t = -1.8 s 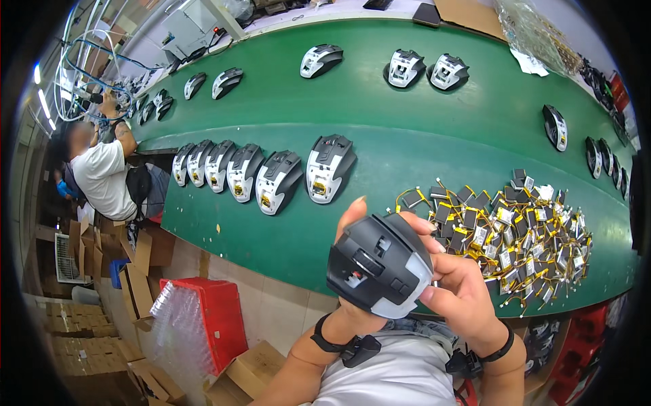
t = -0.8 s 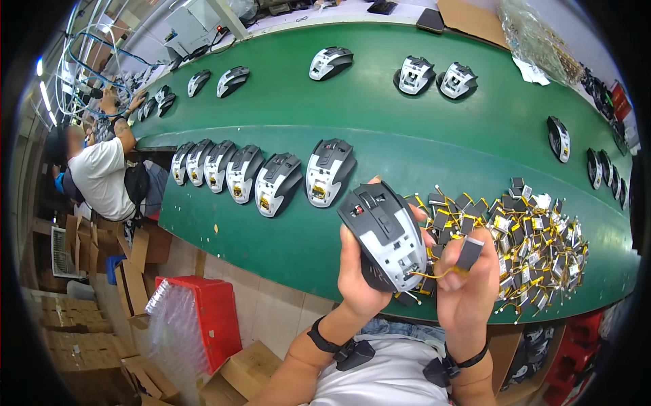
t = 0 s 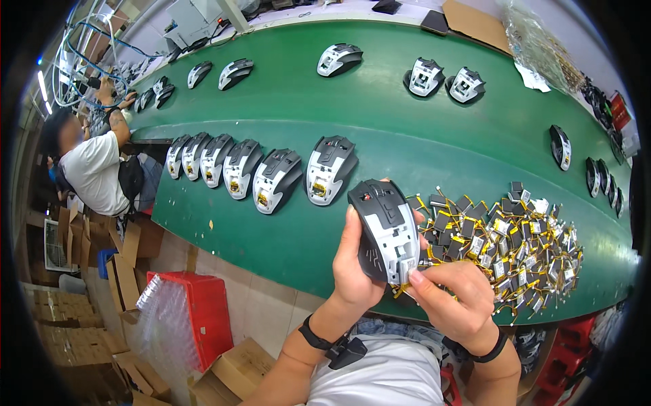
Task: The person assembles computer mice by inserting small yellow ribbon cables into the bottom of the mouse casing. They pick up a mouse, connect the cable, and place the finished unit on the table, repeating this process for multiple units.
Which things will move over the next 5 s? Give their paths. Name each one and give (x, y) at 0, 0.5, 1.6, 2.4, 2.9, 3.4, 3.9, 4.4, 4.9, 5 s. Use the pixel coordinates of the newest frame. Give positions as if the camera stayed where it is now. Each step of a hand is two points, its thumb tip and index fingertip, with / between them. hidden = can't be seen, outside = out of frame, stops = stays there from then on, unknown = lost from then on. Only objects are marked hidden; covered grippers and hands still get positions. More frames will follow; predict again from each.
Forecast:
black and silver computer mouse: (384, 231) (394, 235) (399, 231) (428, 245) (504, 119) (549, 140) stops
black and silver computer mouse: (466, 85) (466, 85) (466, 85) (466, 85) (466, 85) (489, 91) (414, 172) (323, 215) (326, 216) (336, 216)
small battery with yellow cable: (407, 270) (409, 269) (415, 254) (439, 271) hidden hidden hidden hidden hidden hidden
left hand: (341, 209)/(388, 183) (355, 206)/(405, 187) (351, 206)/(404, 182) (393, 212)/(437, 197) (416, 235)/(407, 175) (347, 223)/(348, 207) (364, 215)/(377, 180) (274, 211)/(329, 181) (291, 218)/(326, 173) (304, 215)/(346, 170)
right hand: (412, 291)/(415, 276) (413, 281)/(423, 269) (418, 286)/(416, 273) (457, 294)/(460, 272) (499, 139)/(504, 112) (479, 85)/(493, 72) (424, 209)/(399, 147) (400, 218)/(403, 207) (418, 222)/(420, 218) (423, 229)/(425, 224)

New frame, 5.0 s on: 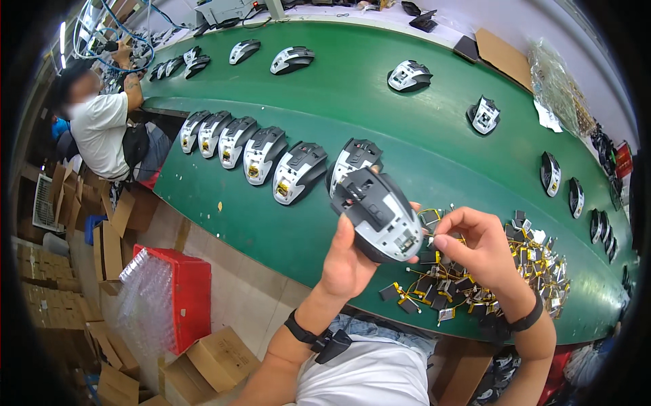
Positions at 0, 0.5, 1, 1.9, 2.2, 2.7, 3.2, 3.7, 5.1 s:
black and silver computer mouse: (377, 215) (397, 223) (405, 261) (404, 260) (410, 265) (410, 230) (419, 228) (412, 226) (431, 242)
small battery with yellow cable: (429, 258) hidden hidden hidden hidden (481, 247) (443, 255) (433, 252) (441, 272)
left hand: (338, 210)/(375, 174) (372, 236)/(388, 176) (415, 313)/(376, 201) (400, 316)/(382, 212) (403, 319)/(396, 215) (403, 270)/(400, 179) (406, 253)/(420, 182) (401, 244)/(415, 185) (420, 233)/(441, 213)
right hand: (439, 240)/(440, 235) (456, 245)/(458, 245) (429, 262)/(447, 261) (423, 263)/(429, 248) (422, 262)/(431, 252) (474, 252)/(484, 220) (447, 260)/(455, 250) (437, 273)/(444, 246) (443, 290)/(455, 280)

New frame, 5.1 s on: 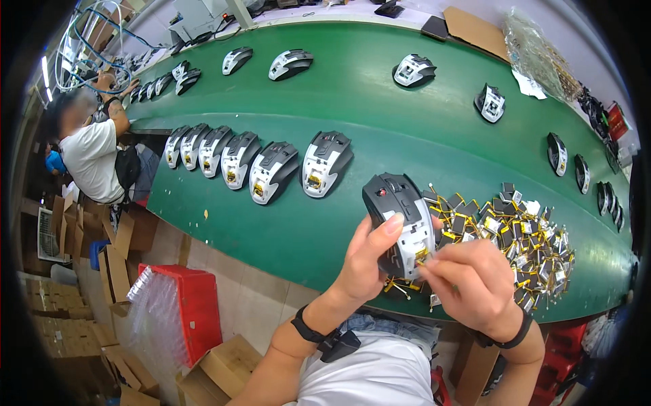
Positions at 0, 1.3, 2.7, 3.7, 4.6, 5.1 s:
black and silver computer mouse: (399, 224) (433, 204) (558, 152) stops
black and silver computer mouse: (490, 103) (490, 103) (350, 208) hidden (379, 215) (377, 224)
left hand: (390, 216)/(417, 194) (415, 223)/(419, 183) (323, 197)/(365, 163) unknown
right hand: (427, 275)/(436, 263) (435, 247)/(448, 174) (439, 172)/(442, 165) (441, 187)/(445, 183) (441, 223)/(450, 216) (444, 247)/(452, 237)

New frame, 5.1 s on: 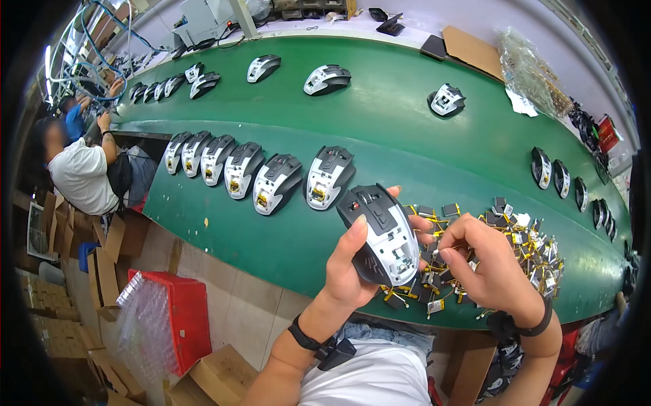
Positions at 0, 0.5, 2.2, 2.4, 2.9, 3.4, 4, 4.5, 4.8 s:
black and silver computer mouse: (379, 234) (389, 247) (388, 265) (402, 267) (411, 268) (405, 241) (393, 235) (391, 233) (402, 239)
small battery with yellow cable: hidden hidden hidden hidden hidden (462, 268) (442, 268) (416, 264) (420, 267)
left hand: (357, 217)/(399, 190) (359, 213)/(401, 194) (363, 334)/(380, 191) (363, 354)/(390, 200) (413, 297)/(400, 192) (368, 231)/(407, 181) (348, 215)/(398, 184) (356, 205)/(403, 188) (381, 212)/(422, 199)
right hand: (442, 255)/(449, 246) (433, 290)/(427, 273) (416, 300)/(408, 293) (416, 297)/(411, 295) (415, 301)/(404, 285) (473, 274)/(468, 235) (435, 283)/(452, 259) (424, 282)/(424, 271) (421, 291)/(429, 275)

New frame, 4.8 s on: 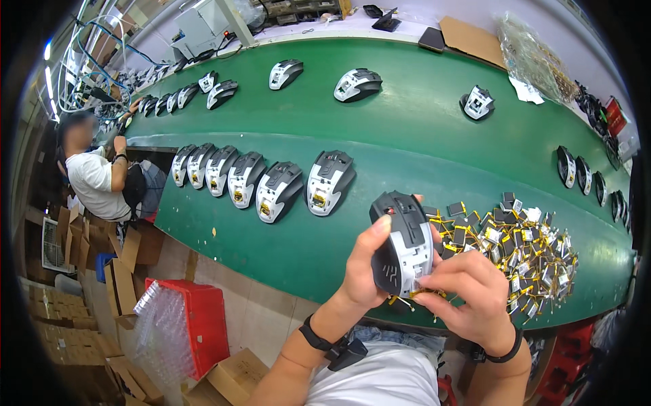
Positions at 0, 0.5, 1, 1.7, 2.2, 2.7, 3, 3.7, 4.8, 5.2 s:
black and silver computer mouse: (401, 244) (405, 249) (393, 239) (394, 240) (397, 235) (400, 240) (398, 238) (395, 244) (538, 163) (552, 161)
small battery with yellow cable: (419, 272) (424, 279) (420, 260) (418, 268) (421, 258) (423, 261) (426, 259) (419, 269) hidden hidden
left hand: (376, 217)/(421, 201) (383, 222)/(422, 207) (349, 219)/(396, 188) (351, 217)/(400, 191) (355, 211)/(405, 192) (359, 213)/(409, 196) (362, 212)/(409, 197) (359, 213)/(411, 198) (364, 236)/(363, 208) (372, 205)/(374, 178)
right hand: (422, 295)/(428, 280) (437, 294)/(440, 284) (425, 277)/(436, 271) (423, 310)/(414, 298) (436, 296)/(427, 269) (440, 295)/(429, 269) (440, 289)/(429, 267) (437, 301)/(428, 294) (525, 143)/(541, 127) (481, 114)/(481, 103)

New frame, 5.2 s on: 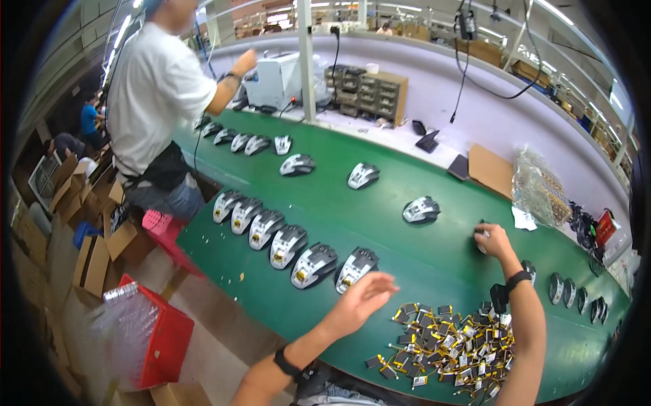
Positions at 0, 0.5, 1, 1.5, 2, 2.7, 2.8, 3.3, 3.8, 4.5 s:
black and silver computer mouse: (482, 236) (407, 254) (384, 273) (394, 264) (411, 255) (403, 265) (400, 266) (394, 271) (420, 275) (416, 301)
left hand: (386, 296)/(390, 277) (405, 246)/(415, 238) (419, 266)/(427, 270) (418, 280)/(423, 258) (411, 269)/(426, 254) (413, 265)/(426, 272) (413, 265)/(425, 275) (404, 263)/(413, 272) (417, 300)/(414, 244) (421, 327)/(425, 262)
right hand: (475, 238)/(477, 228) (435, 281)/(438, 274) (435, 300)/(437, 298) (457, 277)/(455, 283) (432, 312)/(440, 307) (430, 311)/(428, 304) (429, 311)/(427, 304) (417, 314)/(415, 308) (423, 331)/(429, 318) (419, 334)/(417, 305)

